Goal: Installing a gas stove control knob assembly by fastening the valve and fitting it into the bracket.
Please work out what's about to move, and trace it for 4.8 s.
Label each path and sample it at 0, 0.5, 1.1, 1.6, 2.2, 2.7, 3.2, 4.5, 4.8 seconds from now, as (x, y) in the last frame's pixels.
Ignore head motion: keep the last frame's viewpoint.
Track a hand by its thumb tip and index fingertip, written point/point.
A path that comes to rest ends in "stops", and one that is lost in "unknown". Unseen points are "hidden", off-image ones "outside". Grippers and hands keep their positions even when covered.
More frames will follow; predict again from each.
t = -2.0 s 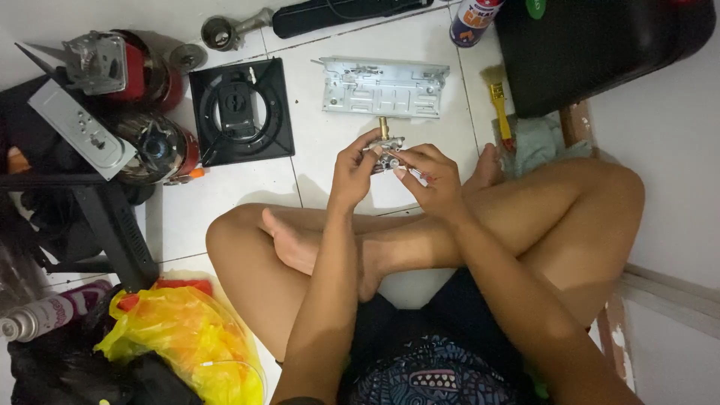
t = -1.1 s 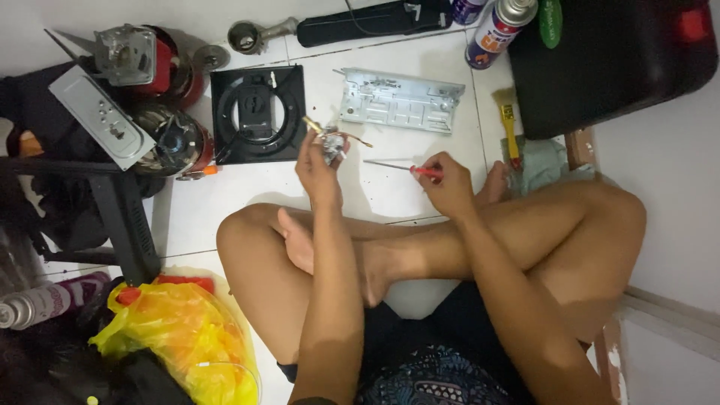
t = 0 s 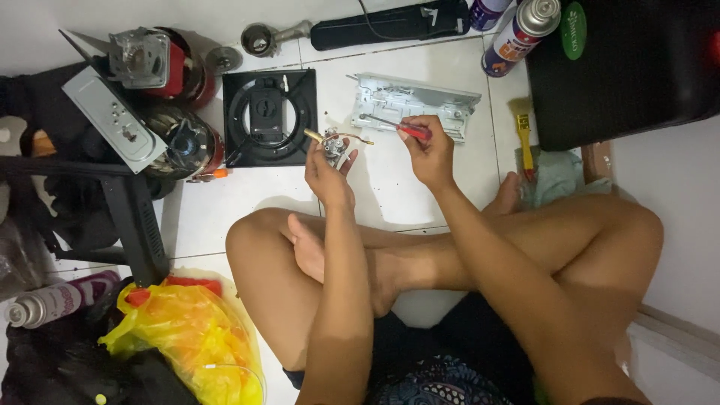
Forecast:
metal gas valve assembly with brass stem and copper tube: (334, 146) (327, 149) (377, 146) (367, 144) (368, 142) (363, 141) (366, 141) (349, 143) (348, 142)
red-handled screwdriver: (399, 127) (410, 131) (461, 178) (446, 184) (443, 187) (443, 187) (443, 184) (433, 196) (430, 199)
left hand: (319, 146)/(316, 134) (312, 148)/(307, 141) (364, 139)/(370, 134) (354, 145)/(364, 135) (353, 140)/(365, 131) (349, 143)/(360, 130) (351, 141)/(361, 130) (334, 145)/(340, 133) (332, 141)/(336, 133)
right hand: (402, 133)/(411, 124) (412, 135)/(425, 129) (485, 182)/(496, 181) (470, 188)/(483, 177) (467, 190)/(479, 179) (467, 188)/(478, 175) (467, 186)/(475, 176) (449, 201)/(463, 192) (440, 208)/(456, 198)

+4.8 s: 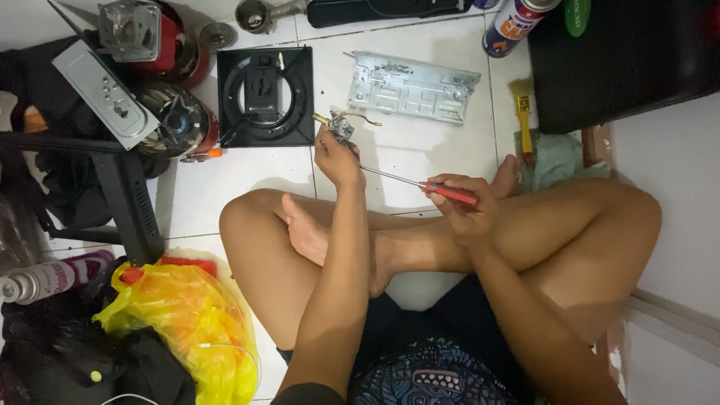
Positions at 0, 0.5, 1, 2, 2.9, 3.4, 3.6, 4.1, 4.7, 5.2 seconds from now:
metal gas valve assembly with brass stem and copper tube: (341, 128) (344, 126) (344, 126) (410, 144) stops
red-handled screwdriver: (422, 185) (426, 180) (428, 177) (525, 150) (491, 176) (475, 187) stops
left hand: (324, 127)/(329, 119) (330, 127)/(331, 119) (328, 126)/(330, 118) (404, 146)/(408, 128) stops
right hand: (432, 194)/(448, 184) (437, 188)/(452, 178) (444, 186)/(456, 175) (556, 156)/(568, 146) (498, 185)/(525, 176) (466, 202)/(496, 190) (467, 206)/(496, 191) (474, 204)/(500, 188) (469, 198)/(497, 186) (467, 201)/(496, 191)

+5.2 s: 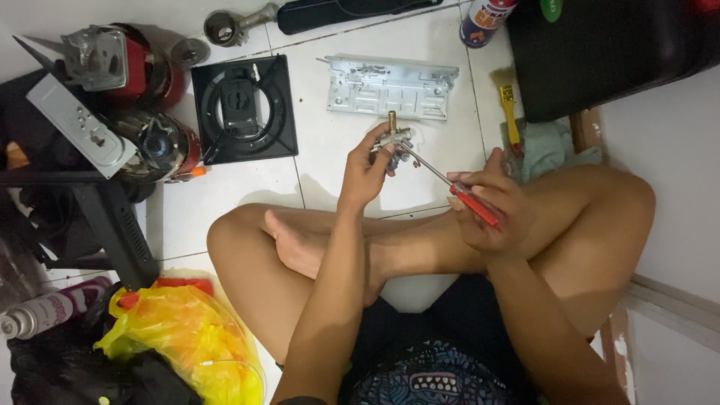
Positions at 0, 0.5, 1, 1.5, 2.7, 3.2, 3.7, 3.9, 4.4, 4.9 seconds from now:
metal gas valve assembly with brass stem and copper tube: (396, 144) (379, 132) (371, 126) (366, 125) (373, 134) stops
red-handled screwdriver: (450, 185) (449, 174) (434, 174) (426, 182) (432, 178) (432, 184) (425, 184) (424, 184) (425, 186) (420, 187)
left hand: (386, 147)/(390, 126) (376, 138)/(371, 115) (368, 135)/(364, 110) (363, 138)/(362, 113) (370, 143)/(378, 118) (371, 143)/(379, 118) (369, 142)/(377, 118) (368, 143)/(378, 119) (368, 142)/(376, 119) (361, 133)/(373, 117)
right hand: (447, 199)/(474, 188) (452, 180)/(473, 178) (448, 180)/(447, 186) (426, 190)/(435, 188) (450, 184)/(445, 183) (448, 181)/(444, 200) (431, 198)/(437, 193) (435, 195)/(433, 195) (439, 191)/(438, 189) (420, 201)/(431, 192)

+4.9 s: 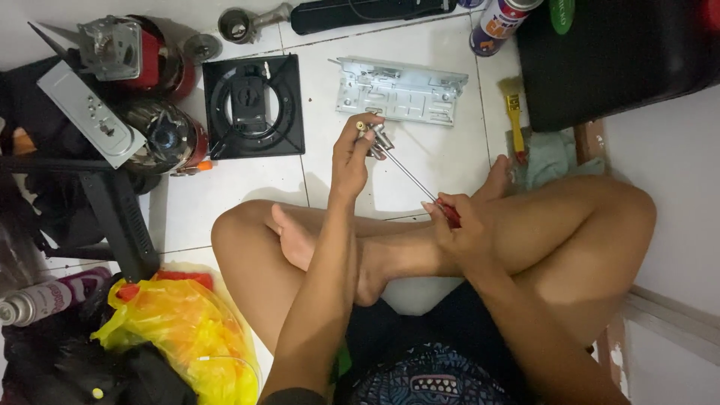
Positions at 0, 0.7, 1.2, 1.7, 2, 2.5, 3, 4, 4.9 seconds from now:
metal gas valve assembly with brass stem and copper tube: (376, 137) (376, 140) (376, 139) (377, 138) (374, 141) (377, 142) (373, 143) (370, 145) (360, 143)
red-handled screwdriver: (425, 191) (430, 190) (422, 195) (429, 189) (423, 195) (418, 194) (416, 194) (411, 195) (405, 190)
left hand: (370, 135)/(381, 120) (377, 154)/(387, 124) (375, 153)/(387, 124) (367, 135)/(379, 113) (349, 129)/(383, 124) (359, 123)/(385, 127) (345, 125)/(378, 126) (354, 122)/(380, 131) (334, 127)/(360, 130)
right hand: (425, 204)/(436, 196) (438, 203)/(442, 194) (434, 199)/(432, 211) (434, 203)/(443, 197) (425, 206)/(435, 205) (430, 202)/(429, 214) (418, 203)/(425, 204) (419, 203)/(418, 211) (410, 199)/(414, 202)

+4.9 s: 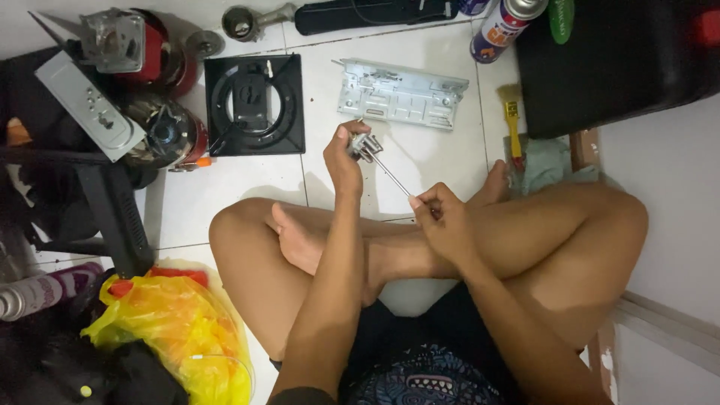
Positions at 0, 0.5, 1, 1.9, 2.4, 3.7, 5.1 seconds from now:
metal gas valve assembly with brass stem and copper tube: (363, 145) (362, 145) (337, 139) (346, 142) (361, 153) (367, 158) (367, 158)
red-handled screwdriver: (406, 192) (403, 198) (416, 186) (386, 113) (400, 120) (394, 116) (394, 122)
left hand: (339, 128)/(363, 131) (343, 127)/(366, 133) (309, 124)/(331, 117) (335, 126)/(343, 121) (359, 132)/(362, 132) (365, 142)/(368, 140) (366, 145)/(368, 142)
right hand: (411, 201)/(415, 205) (411, 200)/(414, 210) (423, 200)/(426, 198) (391, 124)/(392, 115) (411, 129)/(412, 123) (401, 124)/(404, 118) (402, 130)/(403, 125)

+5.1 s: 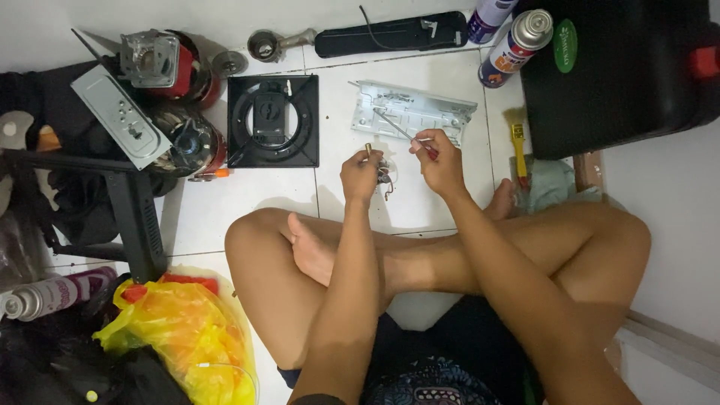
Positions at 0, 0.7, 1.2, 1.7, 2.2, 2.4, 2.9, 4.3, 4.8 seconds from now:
metal gas valve assembly with brass stem and copper tube: (380, 170) (386, 169) (388, 172) (383, 170) (384, 168) (385, 169) (386, 170) (395, 167) (393, 167)
red-handled screwdriver: (408, 136) (455, 183) (455, 176) (455, 173) (452, 176) (451, 176) (452, 176) (482, 180) (457, 209)
left hand: (380, 157)/(381, 155) (383, 145)/(394, 147) (390, 149)/(394, 152) (384, 145)/(389, 147) (384, 144)/(389, 144) (386, 145)/(391, 144) (389, 144)/(391, 144) (385, 158)/(402, 138) (383, 157)/(402, 144)
right hand: (416, 144)/(417, 139) (481, 184)/(472, 181) (480, 178)/(471, 175) (481, 178)/(473, 172) (477, 178)/(469, 175) (477, 178)/(469, 175) (473, 180)/(467, 175) (496, 184)/(514, 175) (457, 222)/(474, 214)

